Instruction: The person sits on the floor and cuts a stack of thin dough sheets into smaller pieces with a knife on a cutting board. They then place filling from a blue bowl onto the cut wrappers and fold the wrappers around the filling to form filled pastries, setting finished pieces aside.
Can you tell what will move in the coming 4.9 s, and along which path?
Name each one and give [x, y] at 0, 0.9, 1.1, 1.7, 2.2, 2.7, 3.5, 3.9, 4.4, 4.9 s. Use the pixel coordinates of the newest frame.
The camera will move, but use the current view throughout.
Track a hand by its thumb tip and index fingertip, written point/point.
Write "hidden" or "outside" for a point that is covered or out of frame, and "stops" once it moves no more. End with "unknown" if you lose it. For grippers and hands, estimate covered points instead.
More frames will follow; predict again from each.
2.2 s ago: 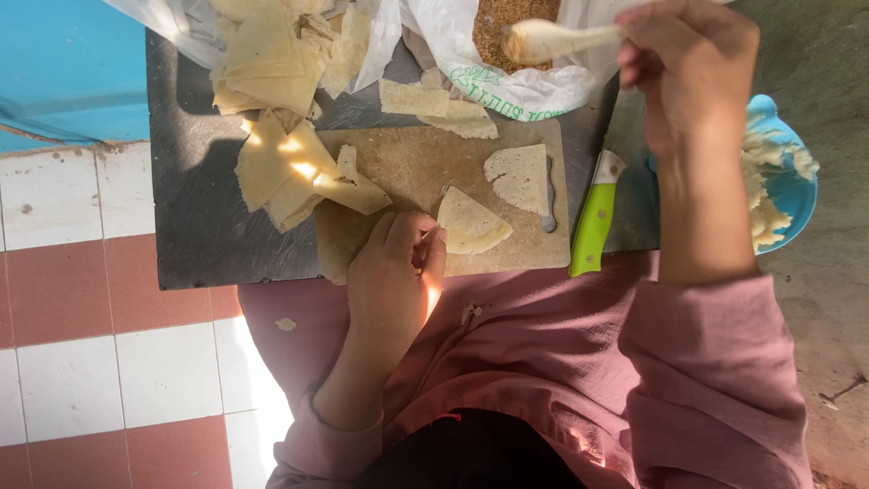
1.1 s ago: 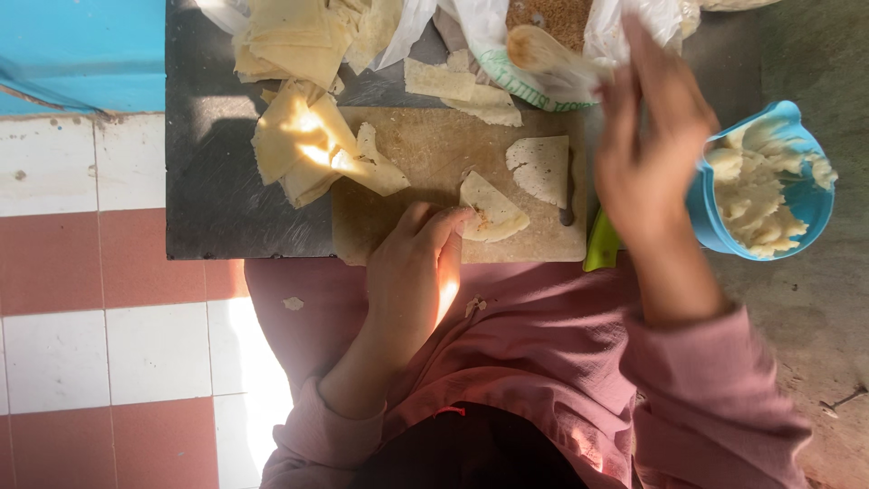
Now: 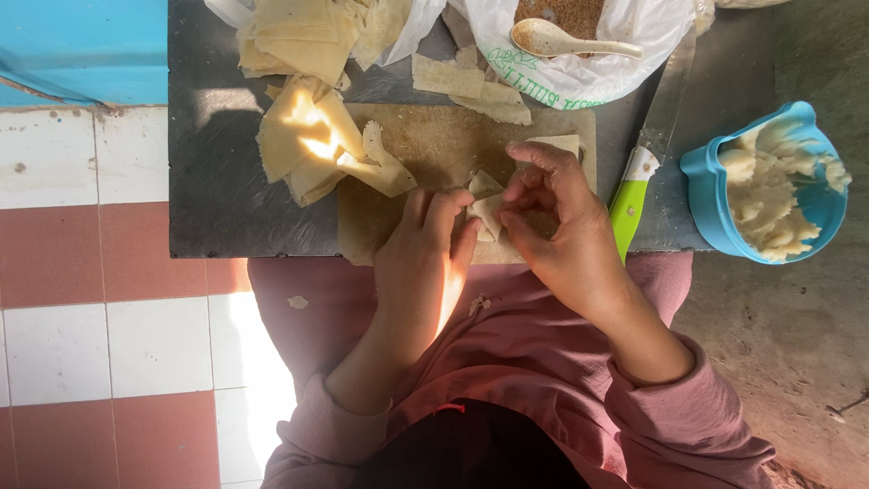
triangular dough wrapper: [486, 206] [483, 206] [481, 202] [482, 199] [479, 192] [476, 192] [474, 188] [477, 190] [479, 186] [475, 183]
left hand: [475, 222]/[464, 203] [467, 224]/[458, 199] [467, 230]/[471, 207] [466, 237]/[469, 218] [474, 222]/[465, 207] [463, 205]/[452, 199] [450, 226]/[470, 192] [457, 220]/[464, 185] [456, 222]/[465, 188] [452, 209]/[461, 184]
right hand: [507, 221]/[517, 150] [490, 245]/[504, 194] [488, 248]/[497, 201] [494, 223]/[520, 174] [487, 221]/[503, 172] [489, 207]/[501, 148] [482, 216]/[496, 178] [479, 211]/[490, 179] [482, 209]/[496, 166] [477, 204]/[492, 161]

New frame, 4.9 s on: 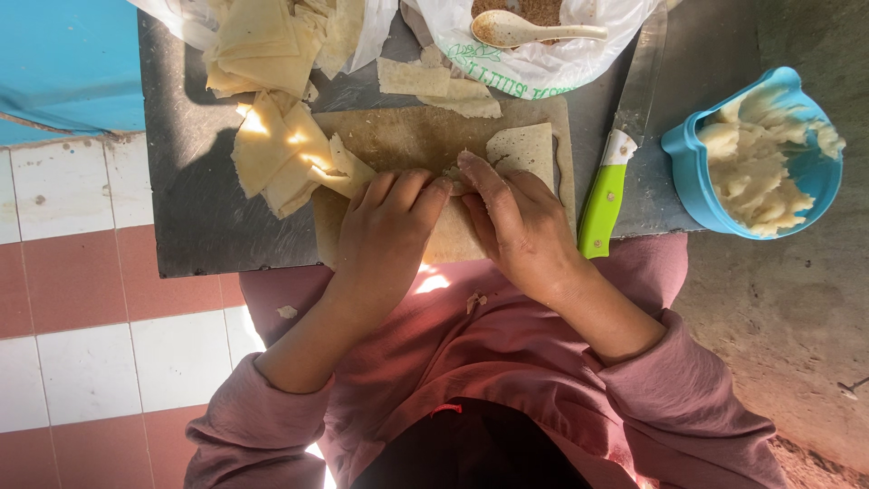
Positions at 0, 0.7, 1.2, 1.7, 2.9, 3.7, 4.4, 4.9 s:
folded rectangular dough piece: [413, 79] [413, 79] [413, 79] [413, 79] [392, 53] [449, 170] [479, 226] [449, 199]
left hand: [437, 208]/[444, 182] [407, 186]/[422, 130] [396, 175]/[379, 108] [410, 171]/[382, 106] [338, 145]/[333, 109] [432, 174]/[425, 165] [457, 234]/[456, 196] [440, 217]/[431, 150]
right hand: [461, 201]/[468, 157] [462, 181]/[457, 118] [585, 77]/outside [723, 44]/outside [419, 57]/outside [465, 177]/[477, 87] [498, 219]/[531, 142] [489, 134]/[515, 36]

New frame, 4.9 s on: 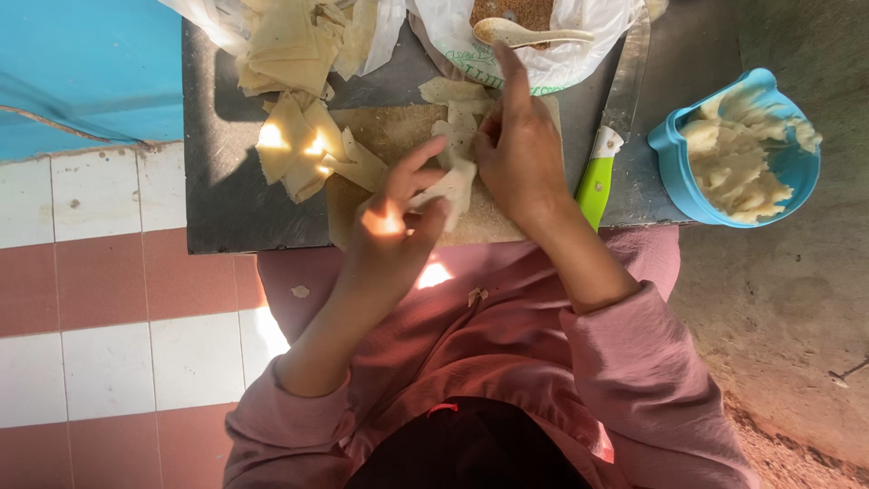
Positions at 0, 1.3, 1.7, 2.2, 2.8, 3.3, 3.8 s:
folded rectangular dough piece: [451, 190] [409, 178] [385, 207] [462, 200] [454, 188] stops
small torn dough strip: hidden [481, 124] [359, 146] [366, 136] stops
left hand: [443, 209]/[435, 147] [384, 187]/[375, 164] [370, 198]/[373, 191] [448, 182]/[447, 175] [428, 172]/[434, 158] [432, 173]/[417, 150] [437, 164]/[417, 141]
right hand: [491, 137]/[513, 46] [496, 97]/[538, 42] [371, 123]/[320, 31] [478, 187]/[485, 128] [778, 178]/[749, 143] [771, 162]/[729, 159] [500, 170]/[472, 138]

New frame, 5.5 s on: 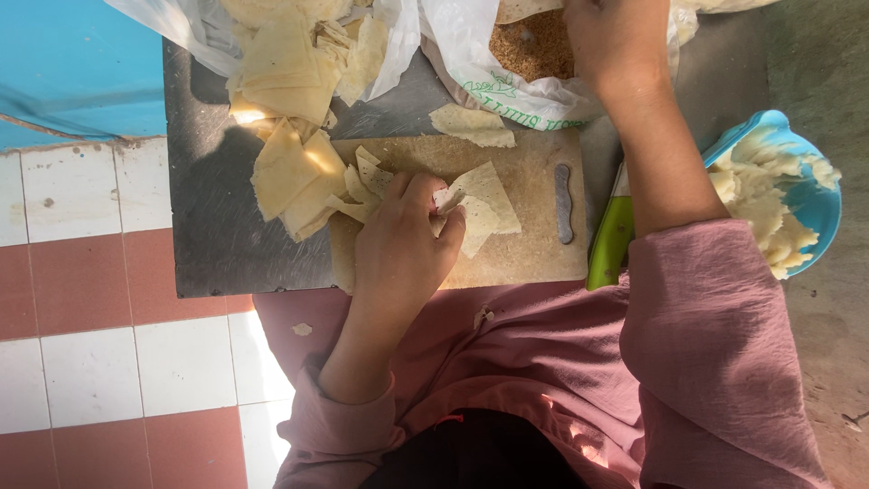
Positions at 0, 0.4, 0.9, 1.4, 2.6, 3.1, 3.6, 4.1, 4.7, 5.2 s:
cream plastic spoon: hidden [552, 11] [517, 194] hidden [550, 29] stops
rounded speckled dough wrapper: [487, 197] [485, 195] [484, 192] [487, 191] [483, 193] [481, 191] [469, 207] [471, 208] [475, 189] [470, 194]
left hand: [457, 210]/[439, 192] [449, 201]/[437, 188] [452, 200]/[435, 188] [450, 205]/[439, 188] [463, 200]/[452, 196] [459, 201]/[454, 195] [463, 202]/[451, 181] [453, 210]/[465, 197] [464, 228]/[459, 200] [460, 203]/[458, 193]

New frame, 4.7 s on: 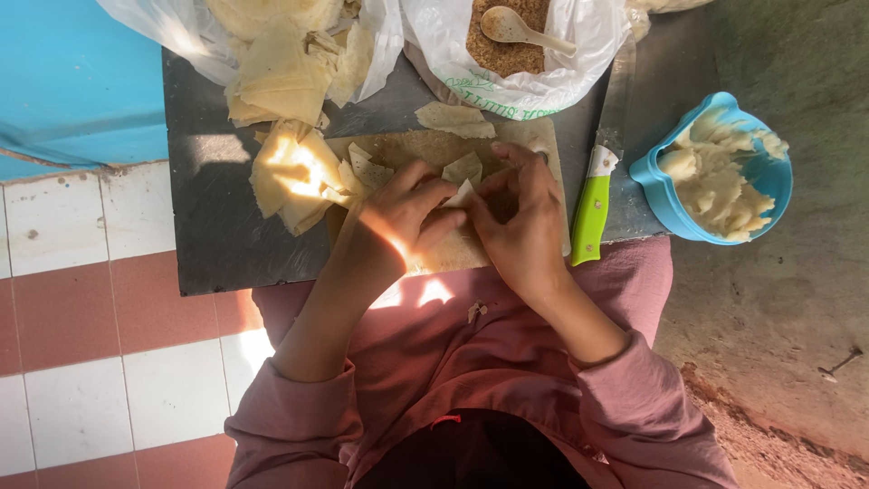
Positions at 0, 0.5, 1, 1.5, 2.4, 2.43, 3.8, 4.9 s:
rounded speckled dough wrapper: [462, 182] [458, 187] [460, 184] [457, 184] [448, 180] [448, 180] [469, 165] hidden
left hand: [454, 220]/[448, 194] [448, 198]/[446, 189] [450, 181]/[444, 169] [448, 186]/[443, 177] [432, 169]/[418, 165] [431, 172]/[420, 165] [439, 184]/[445, 157] [437, 154]/[423, 121]
right hand: [476, 202]/[498, 154] [468, 204]/[481, 165] [471, 203]/[479, 165] [470, 192]/[483, 152] [460, 192]/[467, 147] [459, 192]/[466, 147] [478, 178]/[484, 113] outside

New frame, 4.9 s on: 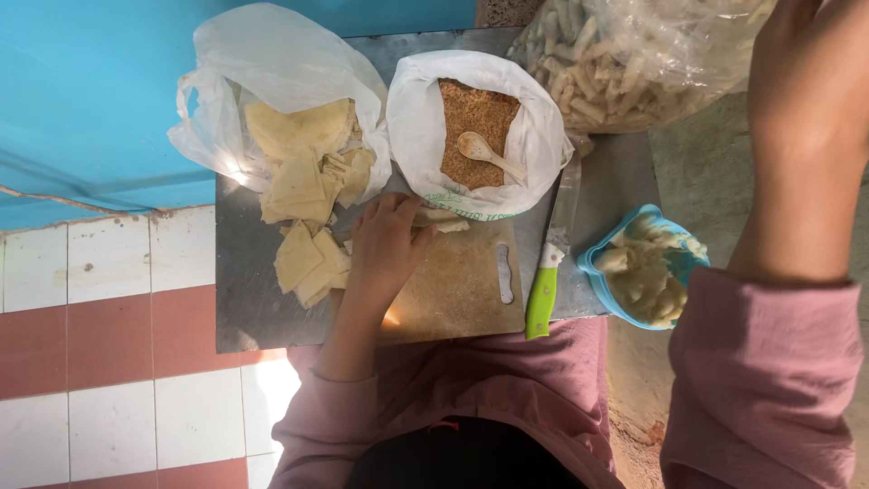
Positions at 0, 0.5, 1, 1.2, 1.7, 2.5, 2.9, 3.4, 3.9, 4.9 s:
cream plastic spoon: [487, 153] [487, 153] [487, 153] [487, 153] [487, 153] [487, 153] [487, 153] [487, 153] [487, 149] [487, 236]
ragged oblong dough piece: [441, 220] [433, 277] [454, 267] [461, 235] [441, 272] [448, 280] [434, 280] [448, 280] stops
left hand: [428, 232]/[417, 204] [429, 259]/[432, 273] [437, 265]/[443, 256] [421, 257]/[423, 238] [425, 274]/[413, 261] [434, 285]/[418, 262] [428, 288]/[407, 272] [421, 283]/[412, 279] [437, 282]/[434, 278] [415, 292]/[414, 278]
right hand: [810, 16]/outside [453, 273]/[461, 196] [473, 265]/[480, 218] [468, 258]/[481, 213] [499, 311]/[498, 283] [648, 280]/[625, 267] [465, 292]/[442, 264] [491, 267]/[472, 236] [526, 152]/[519, 116] [536, 234]/[562, 187]

